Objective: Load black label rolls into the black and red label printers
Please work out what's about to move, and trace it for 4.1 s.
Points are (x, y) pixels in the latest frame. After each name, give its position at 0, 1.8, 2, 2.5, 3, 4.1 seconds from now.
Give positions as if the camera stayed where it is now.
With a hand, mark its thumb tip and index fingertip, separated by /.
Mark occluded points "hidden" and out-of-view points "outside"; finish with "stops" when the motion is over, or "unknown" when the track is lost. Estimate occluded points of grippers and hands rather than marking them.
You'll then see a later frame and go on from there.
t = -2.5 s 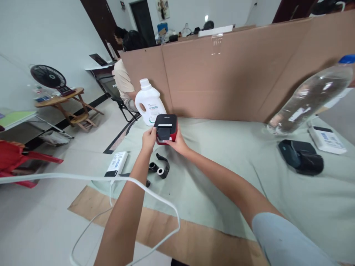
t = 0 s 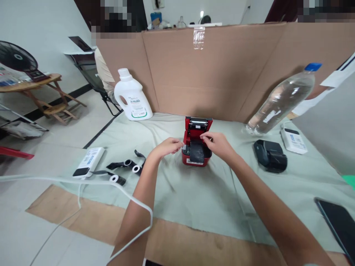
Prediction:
black label roll with white core: (138, 169) (138, 169) (138, 169) (138, 169) (142, 164) (192, 147)
right hand: (204, 138)/(199, 140) (175, 139)/(176, 135) (249, 144)/(248, 144) (246, 172)/(246, 174) stops

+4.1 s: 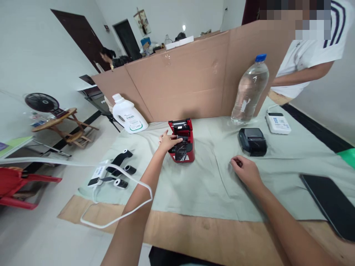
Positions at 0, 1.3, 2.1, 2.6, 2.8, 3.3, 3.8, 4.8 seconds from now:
left hand: (183, 140)/(178, 137) (176, 155)/(181, 150) (179, 155)/(171, 143) (181, 156)/(173, 141) (180, 156)/(172, 143) (177, 155)/(168, 141) (170, 143)/(168, 150) (171, 145)/(169, 147)
right hand: (232, 161)/(232, 164) (191, 120)/(191, 120) (186, 140)/(191, 126) (186, 140)/(191, 125) (186, 140)/(189, 126) (188, 138)/(185, 131) (187, 140)/(185, 132) (189, 142)/(187, 134)

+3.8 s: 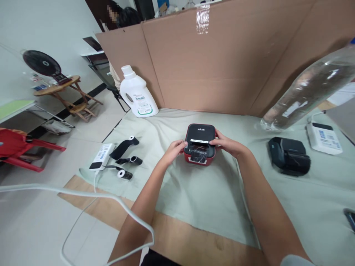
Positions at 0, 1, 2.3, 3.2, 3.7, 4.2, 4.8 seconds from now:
red and black label printer: (200, 144) (200, 144) (200, 145) (160, 128) (143, 119) (144, 122) (144, 122)
black label printer: (289, 156) (289, 156) (289, 156) (289, 156) (289, 156) (289, 156) (262, 151)
left hand: (188, 142)/(182, 149) (188, 143)/(183, 145) (188, 141)/(183, 148) (148, 130)/(153, 128) (133, 120)/(134, 120) unknown
right hand: (209, 142)/(205, 130) (210, 145)/(206, 132) (211, 147)/(208, 131) (163, 145)/(173, 120) unknown

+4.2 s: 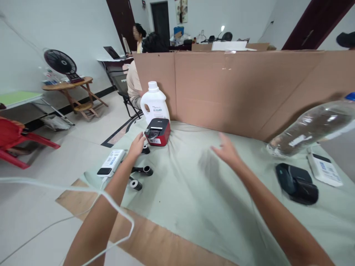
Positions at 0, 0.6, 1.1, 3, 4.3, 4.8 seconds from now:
black label printer: (297, 184) (273, 176) (218, 170) (222, 170) stops
black label roll with white core: (145, 149) (150, 153) (173, 163) stops
right hand: (211, 147)/(218, 134) (260, 173)/(277, 162) (208, 169)/(220, 157) (235, 171)/(225, 171) stops

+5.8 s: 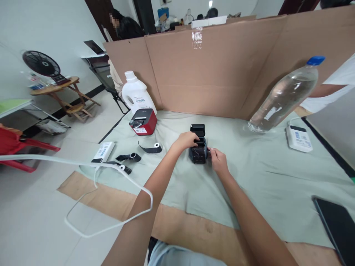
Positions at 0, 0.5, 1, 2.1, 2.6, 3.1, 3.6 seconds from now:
black label roll with white core: (157, 148) (157, 148) (157, 148) (196, 148) (198, 144) (197, 145) hidden
black label roll with white core: (198, 143) (158, 143) (140, 169) stops
left hand: (196, 146)/(201, 143) (160, 148)/(157, 140) (141, 174)/(139, 167) (195, 151)/(190, 141) (196, 160)/(191, 150) (198, 161)/(192, 151) (198, 164)/(201, 164)
right hand: (211, 149)/(205, 149) (215, 147)/(211, 144) (215, 147)/(210, 145) (200, 147)/(193, 145) (201, 139)/(196, 137) (199, 134)/(202, 124) (201, 143)/(199, 141)

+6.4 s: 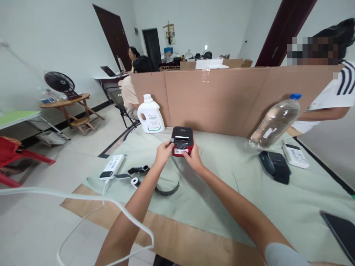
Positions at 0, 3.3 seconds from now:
red and black label printer: (182, 141) (201, 155)

